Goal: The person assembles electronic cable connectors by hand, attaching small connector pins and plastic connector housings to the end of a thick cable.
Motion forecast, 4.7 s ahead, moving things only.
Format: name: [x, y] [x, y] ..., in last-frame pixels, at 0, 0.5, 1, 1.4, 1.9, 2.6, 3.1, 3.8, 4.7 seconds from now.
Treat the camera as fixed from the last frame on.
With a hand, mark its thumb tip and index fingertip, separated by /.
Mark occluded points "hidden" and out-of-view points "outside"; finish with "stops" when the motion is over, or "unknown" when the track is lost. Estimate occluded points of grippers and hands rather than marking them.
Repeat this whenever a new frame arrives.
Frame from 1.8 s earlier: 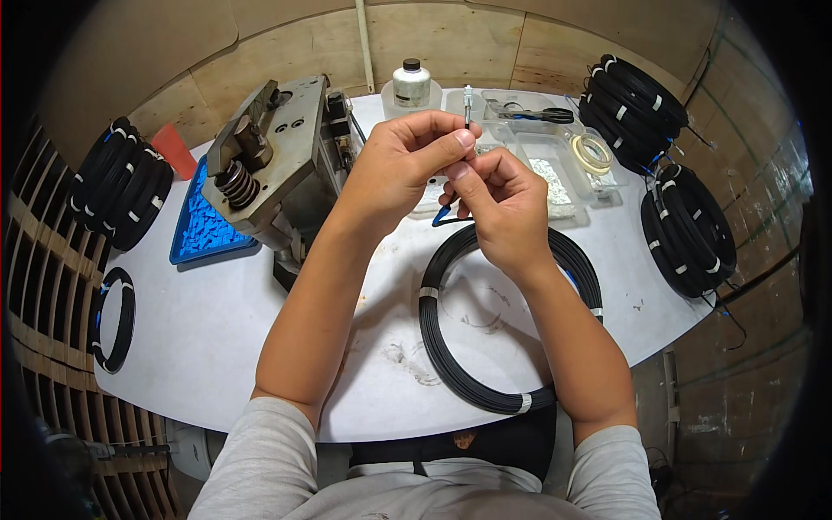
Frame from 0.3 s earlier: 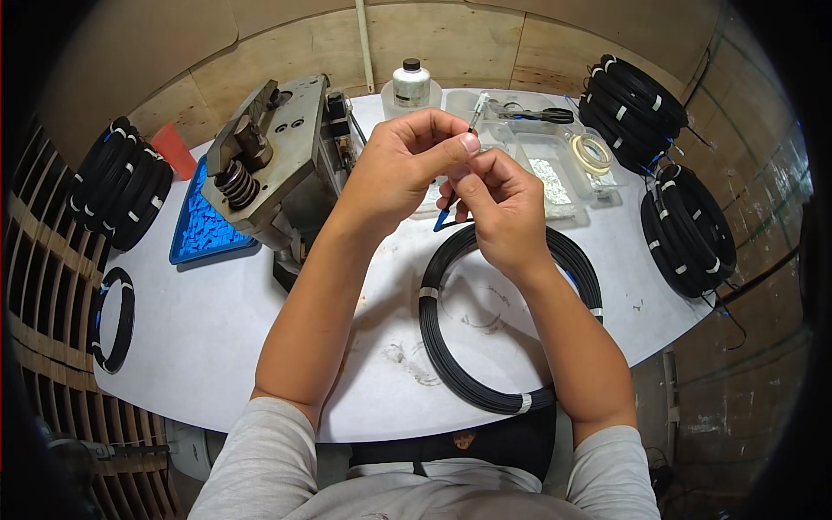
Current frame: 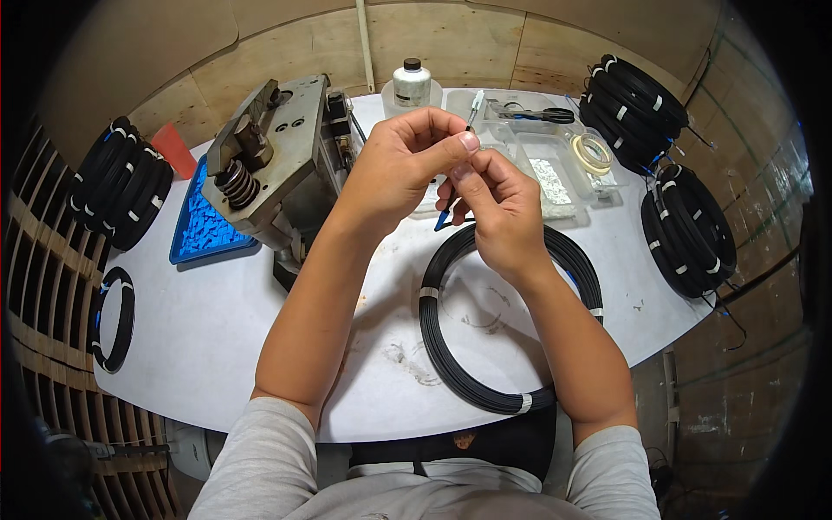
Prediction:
right hand: [457, 163]/[450, 180] [456, 168]/[452, 176] [456, 170]/[457, 175] [456, 166]/[461, 176] [459, 172]/[473, 186] [460, 173]/[477, 191] [461, 171]/[475, 188] [452, 170]/[464, 181] [451, 170]/[463, 182]

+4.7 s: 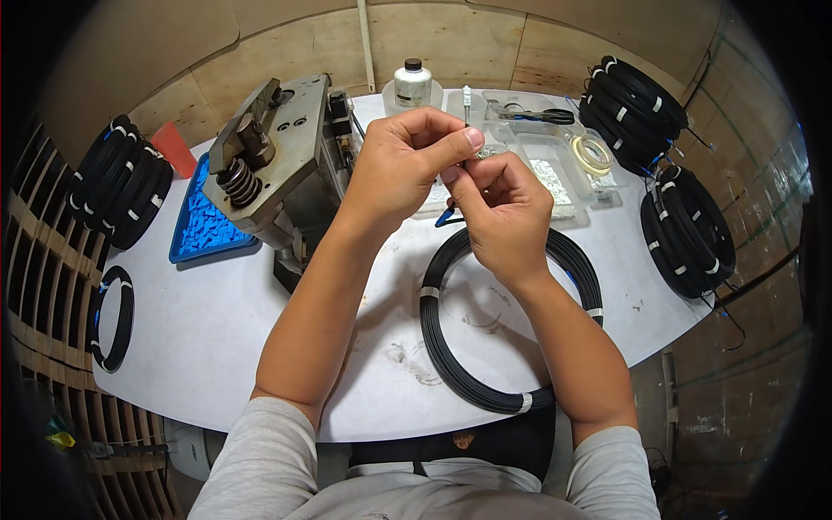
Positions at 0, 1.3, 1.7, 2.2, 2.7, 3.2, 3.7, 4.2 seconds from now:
right hand: [452, 170]/[465, 182] [456, 166]/[454, 172] [457, 169]/[447, 174] [468, 160]/[455, 179] [474, 159]/[464, 181] stops

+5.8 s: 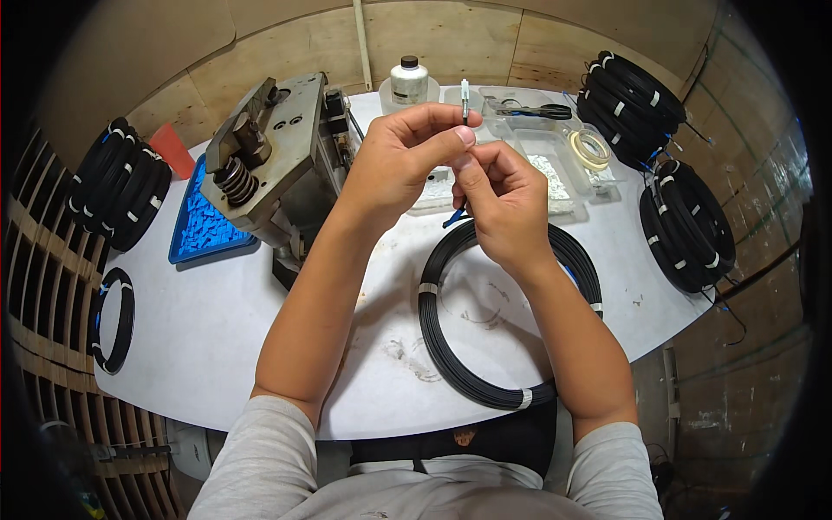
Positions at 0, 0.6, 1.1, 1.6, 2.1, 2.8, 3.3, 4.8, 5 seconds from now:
right hand: [461, 158]/[456, 169] [460, 157]/[456, 170] [459, 157]/[455, 169] [460, 158]/[454, 165] [459, 159]/[454, 166] [458, 158]/[454, 168] [458, 158]/[456, 168] [446, 171]/[439, 177] [442, 170]/[435, 171]

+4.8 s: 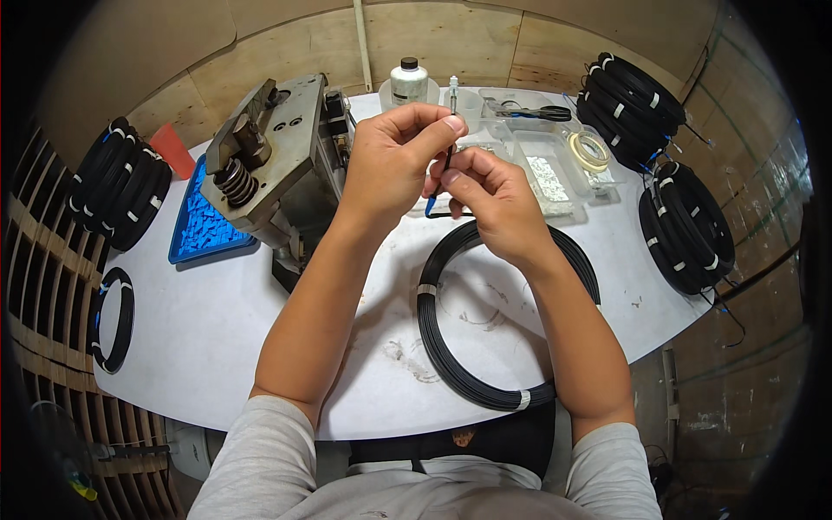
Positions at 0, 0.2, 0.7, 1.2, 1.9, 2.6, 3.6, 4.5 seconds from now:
left hand: [457, 123]/[461, 131] [452, 119]/[456, 126] [450, 116]/[454, 121] [448, 116]/[451, 121] [440, 111]/[447, 118] [452, 130]/[455, 138] [467, 133]/[470, 147] [464, 142]/[477, 157]
right hand: [445, 173]/[438, 178] [440, 172]/[434, 172] [442, 170]/[438, 175] [439, 167]/[431, 170] [439, 170]/[436, 176] [438, 178]/[440, 189] [461, 155]/[456, 172] [465, 155]/[459, 176]

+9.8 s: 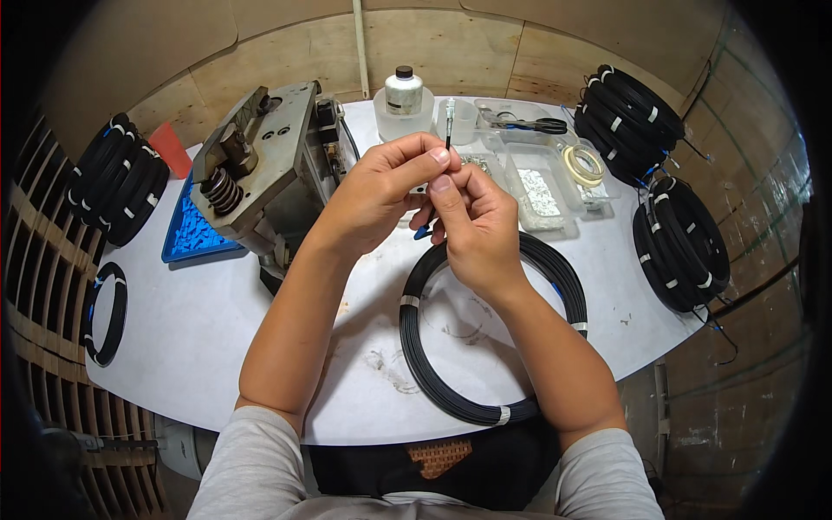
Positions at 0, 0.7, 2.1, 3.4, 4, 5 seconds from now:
left hand: [442, 150]/[453, 167] [446, 150]/[454, 168] [444, 148]/[454, 160] [446, 140]/[452, 148] stops
right hand: [438, 178]/[428, 194] [434, 182]/[430, 195] [437, 179]/[432, 188] [450, 165]/[429, 175] [447, 167]/[434, 182] [448, 166]/[433, 183]

